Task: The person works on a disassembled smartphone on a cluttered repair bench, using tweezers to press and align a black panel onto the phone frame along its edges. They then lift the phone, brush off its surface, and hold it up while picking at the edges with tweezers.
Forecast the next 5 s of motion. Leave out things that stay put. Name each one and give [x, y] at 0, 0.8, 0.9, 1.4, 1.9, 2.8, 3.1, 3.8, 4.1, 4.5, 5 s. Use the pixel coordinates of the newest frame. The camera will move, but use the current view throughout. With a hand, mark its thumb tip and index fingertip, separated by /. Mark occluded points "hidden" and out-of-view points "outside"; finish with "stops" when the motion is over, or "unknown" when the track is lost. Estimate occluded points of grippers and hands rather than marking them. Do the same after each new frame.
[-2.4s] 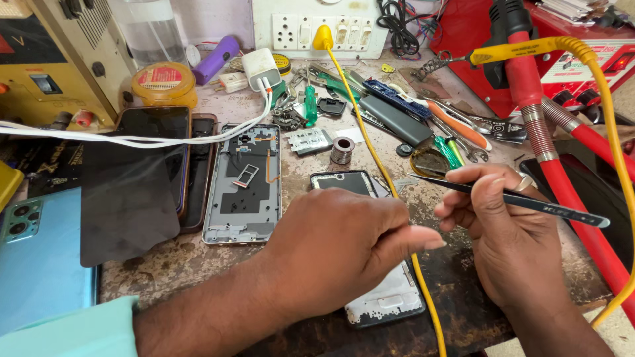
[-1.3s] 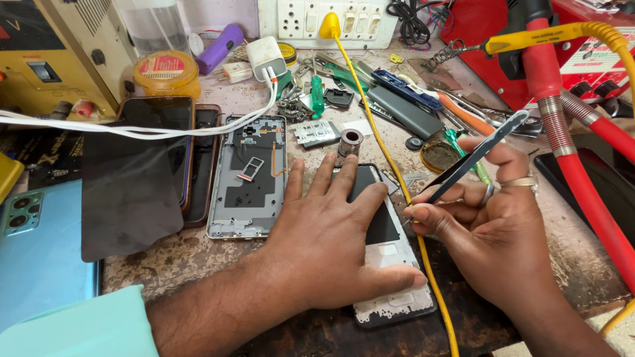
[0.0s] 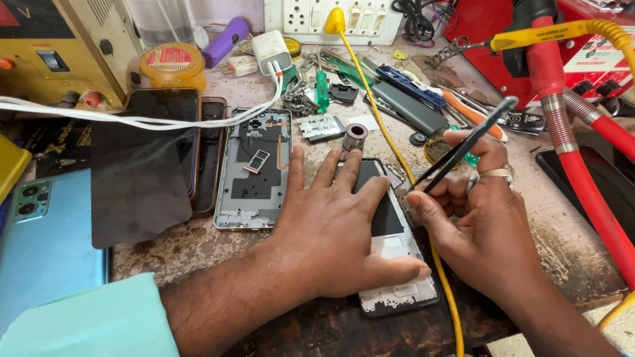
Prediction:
black metal tweezers: [463, 147] [467, 155] [466, 154] [459, 153] [458, 148] [456, 164] [461, 163] [469, 150] [462, 151] [458, 152] [440, 137]
right hand: [413, 198]/[449, 140] [418, 198]/[452, 157] [418, 199]/[450, 158] [416, 200]/[445, 157] [418, 197]/[441, 155] [419, 203]/[445, 165] [413, 200]/[445, 163] [424, 198]/[448, 155] [416, 194]/[438, 154] [414, 192]/[436, 156] [406, 182]/[427, 151]

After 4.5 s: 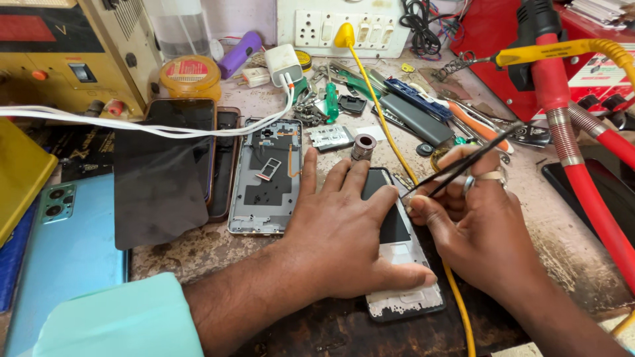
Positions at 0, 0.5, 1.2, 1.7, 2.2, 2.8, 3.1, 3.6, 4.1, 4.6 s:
black metal tweezers: [464, 163] [446, 148] [464, 158] [459, 153] [462, 154] [464, 159] [472, 156] [505, 146] [506, 149] [497, 147]
left hand: [424, 282]/[388, 189] [421, 282]/[387, 182] [421, 284]/[389, 186] [422, 280]/[385, 189] [423, 283]/[389, 186] [424, 282]/[392, 185] [425, 283]/[390, 188] [395, 217]/[401, 201] [386, 206]/[388, 202] [386, 195]/[388, 184]
right hand: [420, 202]/[443, 167] [412, 192]/[433, 162] [423, 199]/[445, 160] [424, 194]/[441, 158] [422, 196]/[444, 156] [417, 199]/[440, 163] [422, 194]/[451, 169] [443, 171]/[480, 144] [440, 176]/[478, 146] [431, 179]/[471, 149]

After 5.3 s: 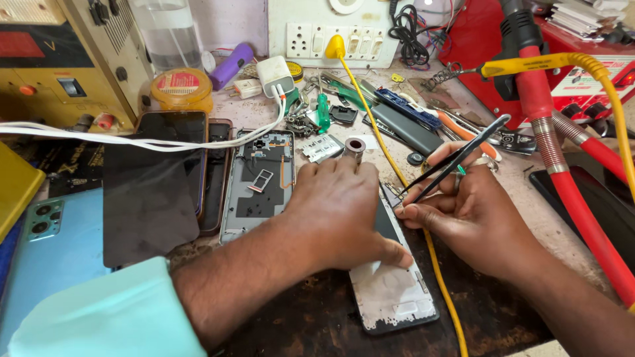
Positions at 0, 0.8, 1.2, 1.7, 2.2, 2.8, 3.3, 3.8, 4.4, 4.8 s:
black metal tweezers: [456, 159] [476, 170] [469, 169] [462, 155] [460, 164] [441, 159] [436, 152] [436, 163] [440, 156] [444, 156]
left hand: [400, 266]/[359, 182] [439, 284]/[369, 182] [429, 286]/[371, 187] [426, 278]/[367, 185] [428, 280]/[368, 187] [418, 280]/[362, 190] [420, 279]/[366, 189] [412, 266]/[358, 183] [415, 268]/[361, 187] [417, 269]/[362, 185]
right hand: [414, 208]/[432, 170] [430, 221]/[446, 180] [419, 222]/[439, 181] [412, 202]/[432, 165] [415, 211]/[432, 174] [400, 205]/[415, 171] [400, 197]/[414, 162] [400, 211]/[413, 183] [405, 203]/[416, 170] [403, 200]/[417, 165]

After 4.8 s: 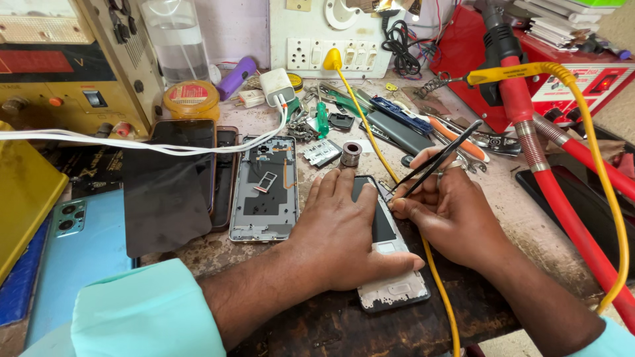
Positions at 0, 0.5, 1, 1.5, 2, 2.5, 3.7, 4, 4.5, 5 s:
black metal tweezers: [438, 159] [434, 158] [435, 157] [434, 158] [429, 154] [420, 148] stops
right hand: [400, 201]/[412, 168] [400, 202]/[409, 168] [399, 204]/[412, 169] [399, 200]/[408, 165] [395, 196]/[405, 163] [391, 189]/[403, 162] [393, 194]/[402, 160] [394, 196]/[406, 165] [393, 192]/[404, 163] [393, 190]/[405, 165]

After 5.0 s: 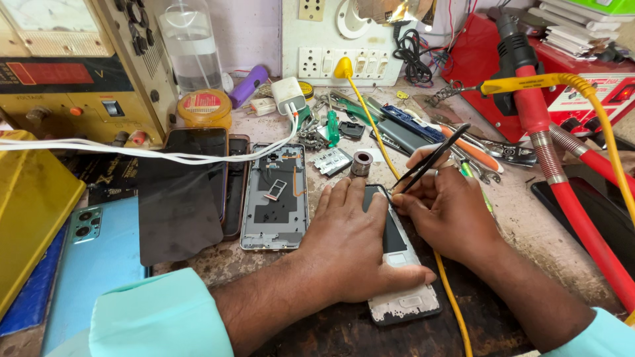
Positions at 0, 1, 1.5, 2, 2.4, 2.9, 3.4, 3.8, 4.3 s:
black metal tweezers: [433, 158] [448, 208] [456, 257] [447, 248] [441, 244] [440, 249] [434, 242] [446, 232] [479, 214]
left hand: [425, 280]/[371, 199] [428, 277]/[374, 194] [424, 277]/[372, 195] [423, 279]/[370, 197] [426, 279]/[370, 201] [425, 281]/[389, 194] [419, 278]/[386, 194] [423, 285]/[387, 181] [401, 215]/[392, 184]
right hand: [403, 199]/[415, 173] [410, 217]/[415, 208] [413, 242]/[411, 222] [406, 232]/[405, 220] [406, 231]/[398, 217] [409, 232]/[402, 215] [403, 224]/[401, 209] [409, 217]/[406, 203] [429, 208]/[426, 201]

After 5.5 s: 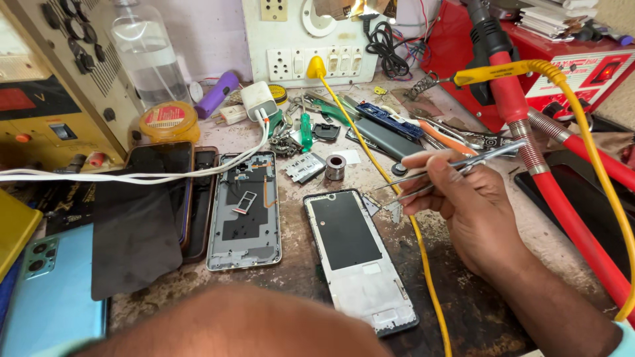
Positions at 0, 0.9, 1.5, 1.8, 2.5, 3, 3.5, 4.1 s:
black metal tweezers: [454, 168] [451, 177] [411, 217] [423, 218] [473, 167] [466, 176] [492, 207] [523, 244]
phone frame with black panel: [357, 258] [362, 260] [369, 275] [371, 278] [373, 282] [373, 282] [377, 279] [436, 234]
right hand: [442, 162]/[410, 171] [409, 182]/[415, 175] [387, 207]/[395, 196] [389, 202]/[396, 197] [429, 173]/[416, 167] [436, 200]/[447, 177] [413, 296]/[459, 287] [484, 286]/[504, 272]

